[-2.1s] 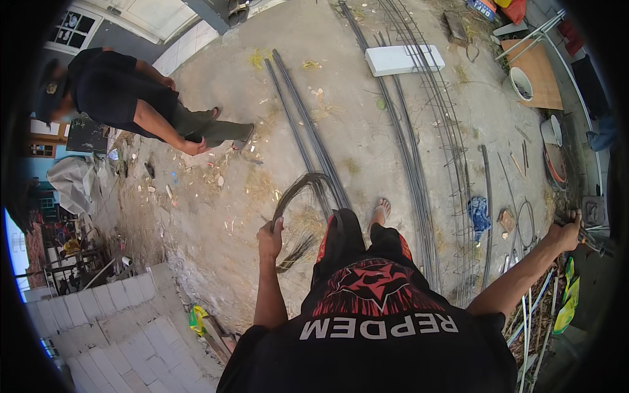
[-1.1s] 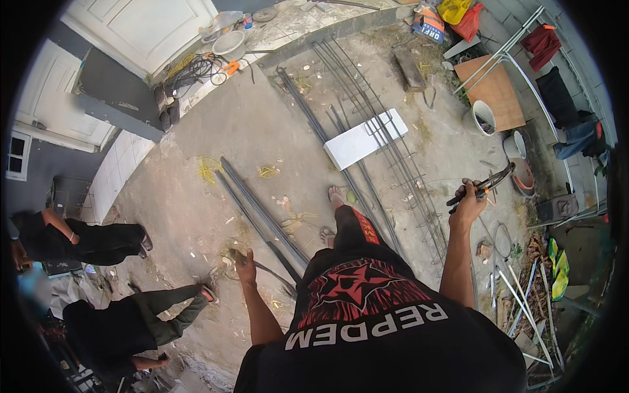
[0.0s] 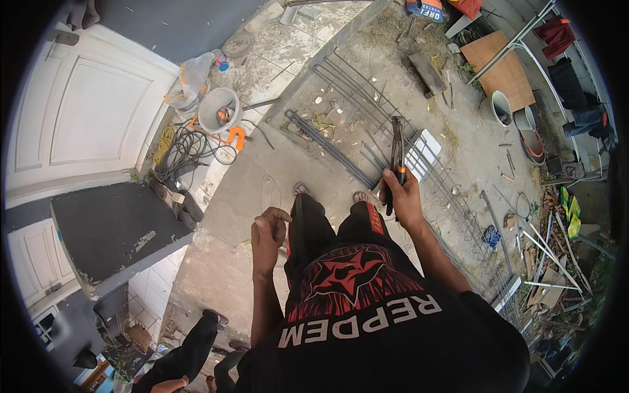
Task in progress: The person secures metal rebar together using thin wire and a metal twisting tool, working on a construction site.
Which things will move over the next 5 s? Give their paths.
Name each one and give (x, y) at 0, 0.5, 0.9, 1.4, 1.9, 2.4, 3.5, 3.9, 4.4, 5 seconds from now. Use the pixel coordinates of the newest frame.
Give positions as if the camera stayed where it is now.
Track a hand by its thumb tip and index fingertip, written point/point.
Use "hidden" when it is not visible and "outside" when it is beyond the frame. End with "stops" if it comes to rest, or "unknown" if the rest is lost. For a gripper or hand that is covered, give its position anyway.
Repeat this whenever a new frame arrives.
metal pincers with orange and black handles: (396, 159) (428, 197) (418, 201) (367, 213) (366, 181) hidden hidden hidden hidden hidden
thin strand of tie wire: (270, 195) outside outside outside (361, 18) (345, 49) (375, 68) (341, 44) (363, 76) (362, 73)
left hand: (257, 212)/(287, 222) (164, 10)/(211, 3) outside outside (353, 10)/(364, 22) (339, 24)/(343, 31) (370, 62)/(372, 60) (318, 7)/(314, 17) (345, 31)/(343, 23) (359, 77)/(360, 81)
right hand: (387, 171)/(387, 177) (430, 200)/(417, 202) (416, 202)/(408, 209) (362, 209)/(358, 221) (359, 181)/(361, 192) (367, 180)/(369, 181) (379, 71)/(375, 73) (348, 71)/(347, 70) (373, 86)/(372, 81) (369, 79)/(364, 71)

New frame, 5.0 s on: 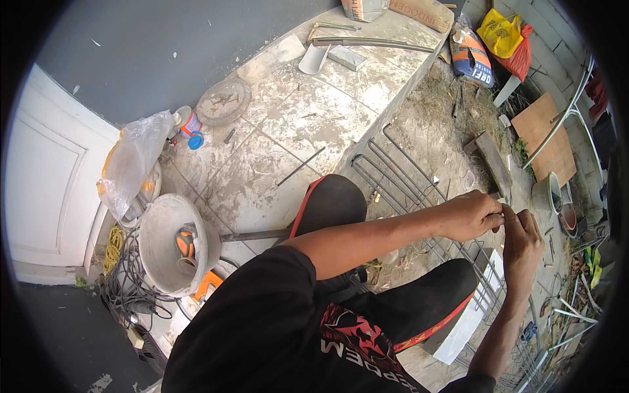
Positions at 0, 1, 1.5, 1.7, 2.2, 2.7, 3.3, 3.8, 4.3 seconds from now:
thin strand of tie wire: (501, 208) (510, 224) (494, 228) (497, 212) (489, 221) (488, 219) (447, 145) (436, 167) (463, 142)
left hand: (502, 223)/(494, 225) (495, 218)/(489, 225) (492, 220)/(489, 228) (491, 212)/(488, 220) (489, 224)/(486, 228) (489, 224)/(477, 236) (390, 25)/(404, 31) outside/(429, 14) (414, 21)/(409, 54)
right hand: (513, 225)/(508, 204) (524, 239)/(525, 235) (526, 221)/(522, 214) (519, 229)/(514, 221) (513, 221)/(513, 213) (496, 217)/(496, 207) (473, 249)/(472, 239) (397, 310)/(390, 294) (507, 313)/(495, 304)

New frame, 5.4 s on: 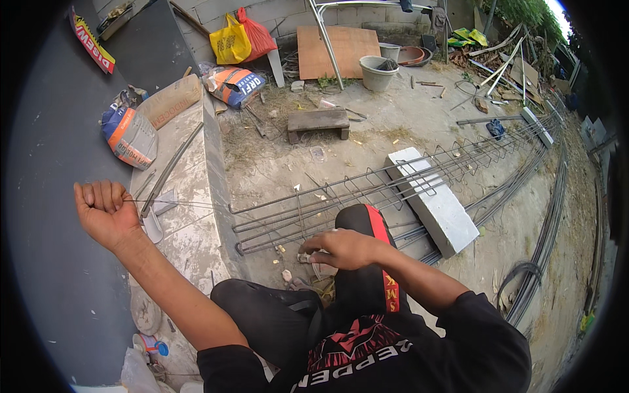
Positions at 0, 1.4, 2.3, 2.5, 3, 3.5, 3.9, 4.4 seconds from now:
thin strand of tie wire: (187, 211) (318, 237) (310, 258) (309, 258) (307, 249) (306, 250) (306, 251) (303, 245)
left hand: (78, 183)/(92, 205) (310, 234)/(306, 237) (301, 241)/(298, 241) (300, 243)/(297, 244) (303, 242)/(298, 246) stops
right hand: (312, 261)/(306, 247) (326, 236)/(321, 236) (323, 269)/(319, 268) (320, 269)/(319, 268) (313, 257)/(311, 255) (309, 251)/(308, 249) (308, 253)/(308, 252) (310, 245)/(310, 245)

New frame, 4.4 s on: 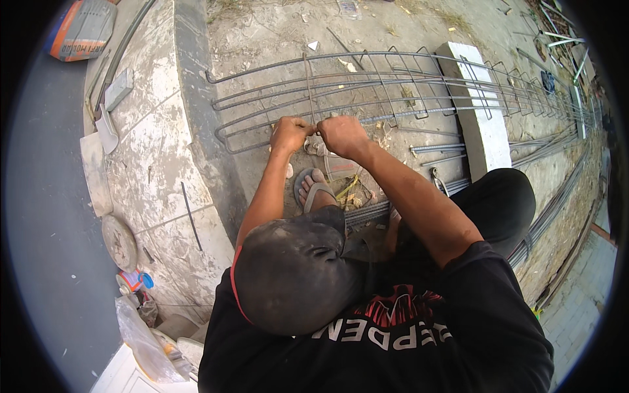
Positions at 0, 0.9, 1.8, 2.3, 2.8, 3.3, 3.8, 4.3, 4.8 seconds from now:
thin strand of tie wire: (316, 129) (333, 125) (309, 127) (309, 127) (314, 125) stops
right hand: (328, 133)/(327, 131) (366, 157)/(363, 148) (320, 136)/(321, 126) (322, 139)/(321, 128) (325, 137)/(324, 121) (321, 140)/(323, 123) (323, 141)/(324, 124) (330, 132)/(327, 116) (330, 130)/(327, 118)

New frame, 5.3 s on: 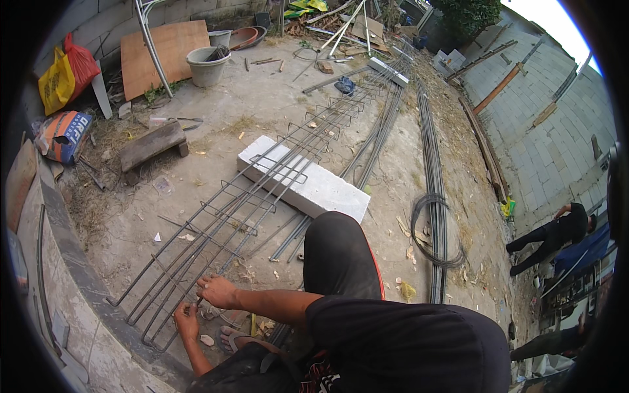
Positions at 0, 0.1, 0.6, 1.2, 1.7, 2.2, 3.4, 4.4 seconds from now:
left hand: (195, 305)/(193, 309) (194, 302)/(193, 308) (190, 301)/(192, 307) (195, 305)/(193, 308) (195, 306)/(192, 307) (186, 300)/(183, 301) (250, 319)/(228, 312) (223, 312)/(220, 321)
right hand: (206, 298)/(204, 296) (210, 297)/(208, 296) (216, 308)/(217, 306) (216, 307)/(217, 306) (227, 316)/(226, 314) (250, 181)/(252, 180) (341, 264)/(344, 260) (377, 300)/(385, 303)

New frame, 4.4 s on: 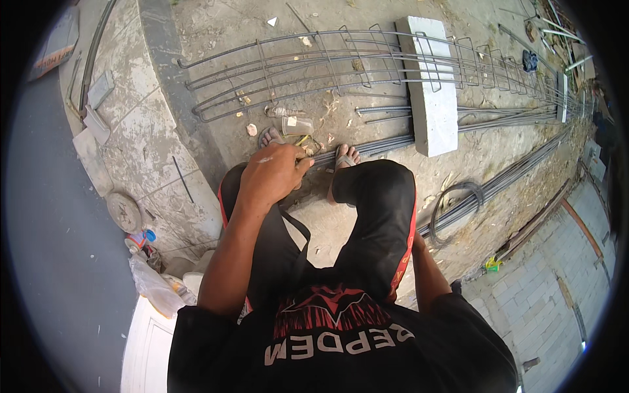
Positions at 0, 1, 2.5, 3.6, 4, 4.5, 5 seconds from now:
coiled bundle of tie wire: (456, 209) (456, 209) (456, 209) (456, 209) (441, 198) (475, 218) (483, 277)
metal pincers with orange and black handles: hidden (377, 313) hidden (453, 230) (432, 188) (467, 225) (479, 293)
left hand: (305, 161)/(295, 162) (320, 283)/(310, 257) (492, 232)/(480, 219) (482, 221)/(488, 198) (491, 210)/(497, 194) (483, 219)/(487, 201) (508, 200)/(499, 185)
right hand: (385, 215)/(387, 220) (367, 320)/(360, 320) (442, 298)/(435, 296) (457, 228)/(449, 230) (433, 190)/(428, 191) (470, 225)/(465, 224) (480, 288)/(479, 287)

